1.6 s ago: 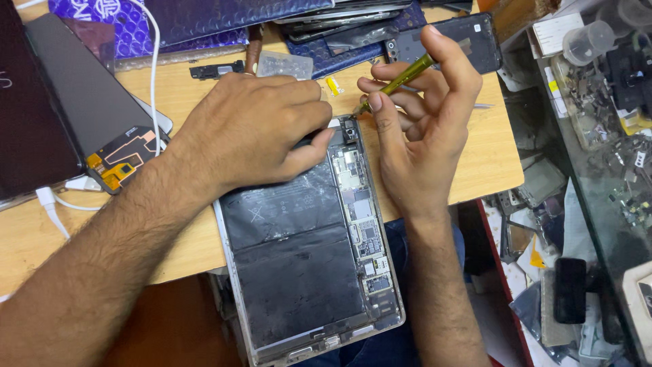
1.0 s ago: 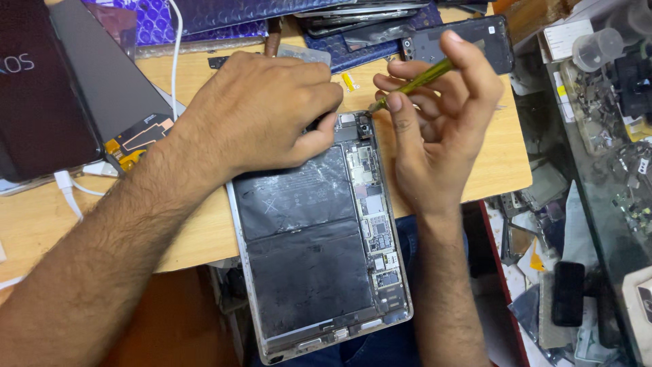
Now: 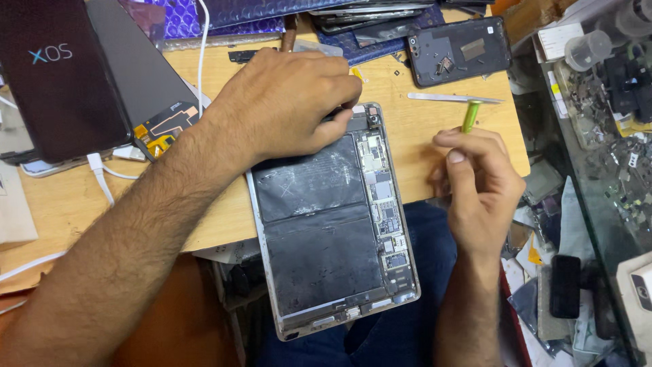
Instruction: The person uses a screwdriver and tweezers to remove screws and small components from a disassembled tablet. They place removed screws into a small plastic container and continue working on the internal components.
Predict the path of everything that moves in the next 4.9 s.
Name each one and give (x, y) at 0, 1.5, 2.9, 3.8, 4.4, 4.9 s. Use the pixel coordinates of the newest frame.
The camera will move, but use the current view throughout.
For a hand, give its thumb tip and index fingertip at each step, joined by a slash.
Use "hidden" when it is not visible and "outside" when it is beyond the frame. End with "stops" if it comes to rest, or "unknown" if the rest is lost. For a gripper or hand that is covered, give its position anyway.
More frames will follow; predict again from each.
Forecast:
opened tablet with exposed battery: (331, 219) (331, 219) (341, 223) (322, 194) (325, 190) (338, 190)
green screwdriver: (469, 122) (472, 200) (463, 250) (459, 221) (451, 215) (439, 198)
left hand: (347, 115)/(331, 105) (354, 126)/(341, 113) (359, 129)/(331, 123) (396, 209)/(391, 195) (413, 221)/(407, 203) (431, 214)/(428, 201)
right hand: (454, 153)/(442, 144) (456, 220)/(455, 213) (470, 275)/(474, 258) (448, 224)/(467, 214) (445, 218)/(460, 208) (431, 219)/(437, 207)

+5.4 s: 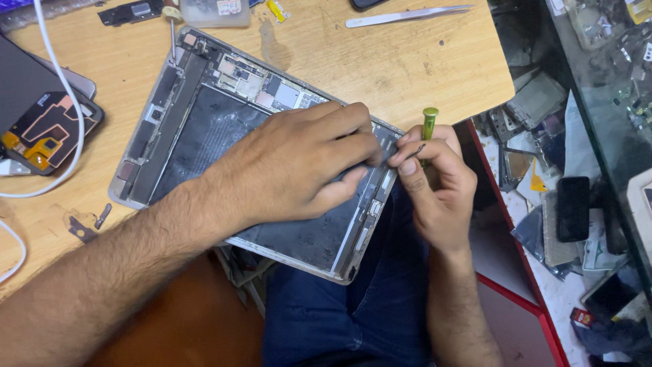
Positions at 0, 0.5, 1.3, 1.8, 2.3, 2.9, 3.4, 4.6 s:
opened tablet with exposed battery: (257, 155) (258, 156) (320, 154) (305, 175) (305, 175) (305, 175) (305, 175) (317, 195)
green screwdriver: (428, 131) (450, 138) (484, 149) outside outside outside (138, 32) (138, 32)
metal tweezers: (407, 15) (407, 15) (407, 15) (407, 15) (407, 15) (407, 15) (407, 15) (433, 158)
brown-handled screwdriver: (171, 12) (171, 12) (171, 12) (171, 12) (141, 27) (99, 46) (96, 51) (96, 51)
left hand: (360, 176)/(362, 160) (360, 177)/(366, 158) (340, 174)/(334, 123) (271, 63)/(251, 62) (163, 26)/(108, 23) (131, 34)/(68, 29) (138, 10)/(77, 7) (315, 128)/(294, 65)
right hand: (401, 159)/(397, 160) (371, 230)/(354, 233) (439, 146)/(442, 158) (425, 8)/outside outside outside outside (440, 185)/(413, 185)

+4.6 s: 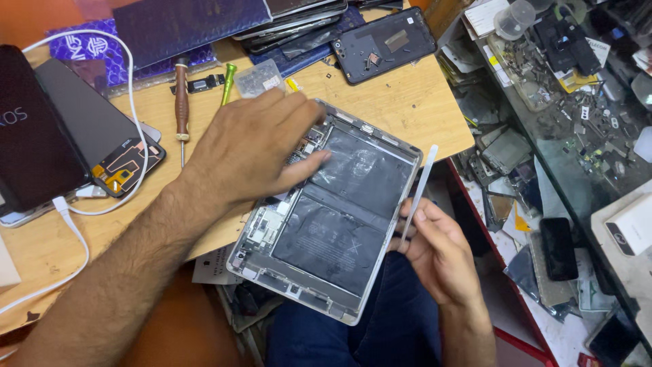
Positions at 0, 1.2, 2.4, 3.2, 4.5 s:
opened tablet with exposed battery: (326, 212) (326, 211) (325, 210) (325, 212) (344, 215)
metal tweezers: (419, 194) (382, 185) (395, 171) (416, 179) (413, 194)
left hand: (325, 165)/(310, 123) (327, 181)/(312, 115) (327, 181)/(316, 118) (328, 182)/(312, 119) (339, 188)/(375, 141)
right hand: (423, 212)/(402, 213) (359, 171)/(368, 163) (368, 153)/(383, 157) (385, 155)/(400, 164) (392, 183)/(403, 172)

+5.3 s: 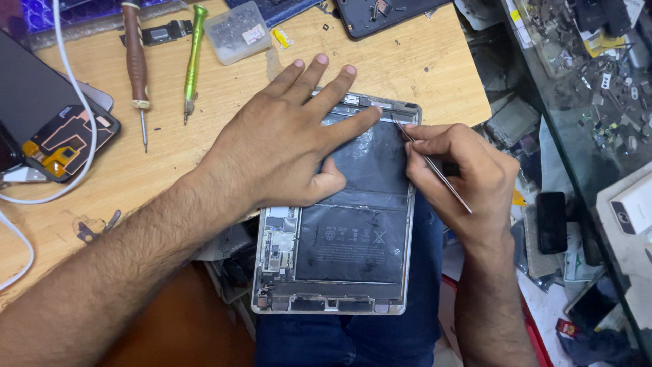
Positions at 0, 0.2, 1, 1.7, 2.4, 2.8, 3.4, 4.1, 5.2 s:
opened tablet with exposed battery: (338, 202) (336, 202) (335, 203) (327, 195) stops
metal tweezers: (433, 166) (428, 169) (439, 263) (490, 89) (424, 67) (425, 69) (402, 135) (387, 145) (361, 166)
left hand: (331, 160)/(372, 104) (324, 159)/(354, 84) (326, 160)/(349, 71) (321, 150)/(330, 73) (320, 148)/(323, 51) (323, 148)/(315, 67) stops
right hand: (411, 150)/(424, 148) (403, 153)/(418, 152) (478, 254)/(445, 229) (438, 103)/(461, 72) (376, 90)/(394, 65) (380, 86)/(399, 67) (358, 118)/(382, 115) (353, 127)/(363, 119) (345, 150)/(337, 128)

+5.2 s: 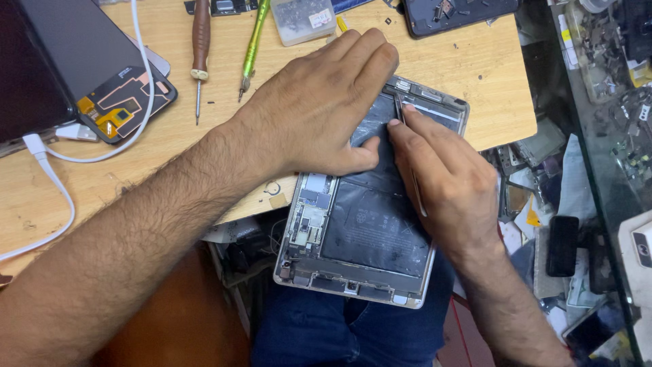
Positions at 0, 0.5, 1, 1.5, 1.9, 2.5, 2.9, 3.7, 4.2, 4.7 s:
metal tweezers: (412, 163) (397, 109) (438, 159) (445, 160) (438, 159) (430, 159) (491, 121) (444, 32) (424, 36) (427, 35)
right hand: (396, 146)/(394, 122) (402, 141)/(391, 115) (416, 137)/(423, 123) (414, 141)/(420, 122) (413, 145)/(416, 123) (405, 136)/(411, 123) (449, 108)/(466, 89) (427, 61)/(430, 44) (413, 61)/(412, 46) (420, 56)/(415, 32)

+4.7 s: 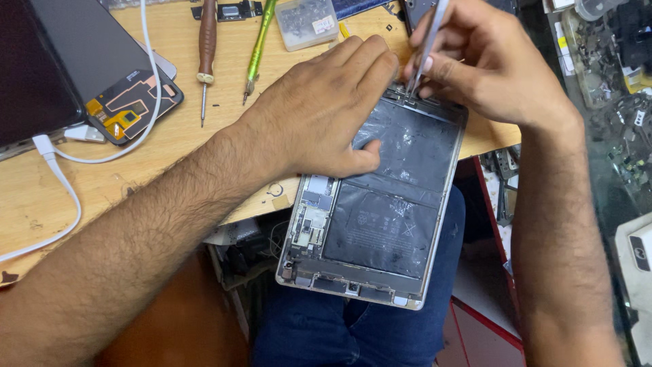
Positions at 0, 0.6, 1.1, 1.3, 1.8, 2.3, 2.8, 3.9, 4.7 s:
opened tablet with exposed battery: (373, 192) (373, 190) (372, 191) (371, 191) (372, 190) (372, 191) (372, 190) (372, 190) (352, 201)
metal tweezers: (428, 43) (448, 162) (446, 163) (450, 160) (431, 168) (426, 168) (448, 168) (443, 165) (454, 270)
left hand: (369, 145)/(379, 72) (370, 148)/(382, 72) (369, 147)/(380, 72) (369, 145)/(380, 69) (369, 147)/(380, 69) (368, 144)/(379, 66) (370, 147)/(378, 67) (367, 149)/(380, 70) (374, 152)/(392, 92)
right hand: (420, 63)/(416, 39) (427, 139)/(436, 132) (422, 145)/(421, 130) (424, 137)/(423, 120) (413, 150)/(412, 136) (404, 145)/(411, 138) (427, 138)/(436, 140) (422, 130)/(422, 138) (443, 251)/(455, 245)

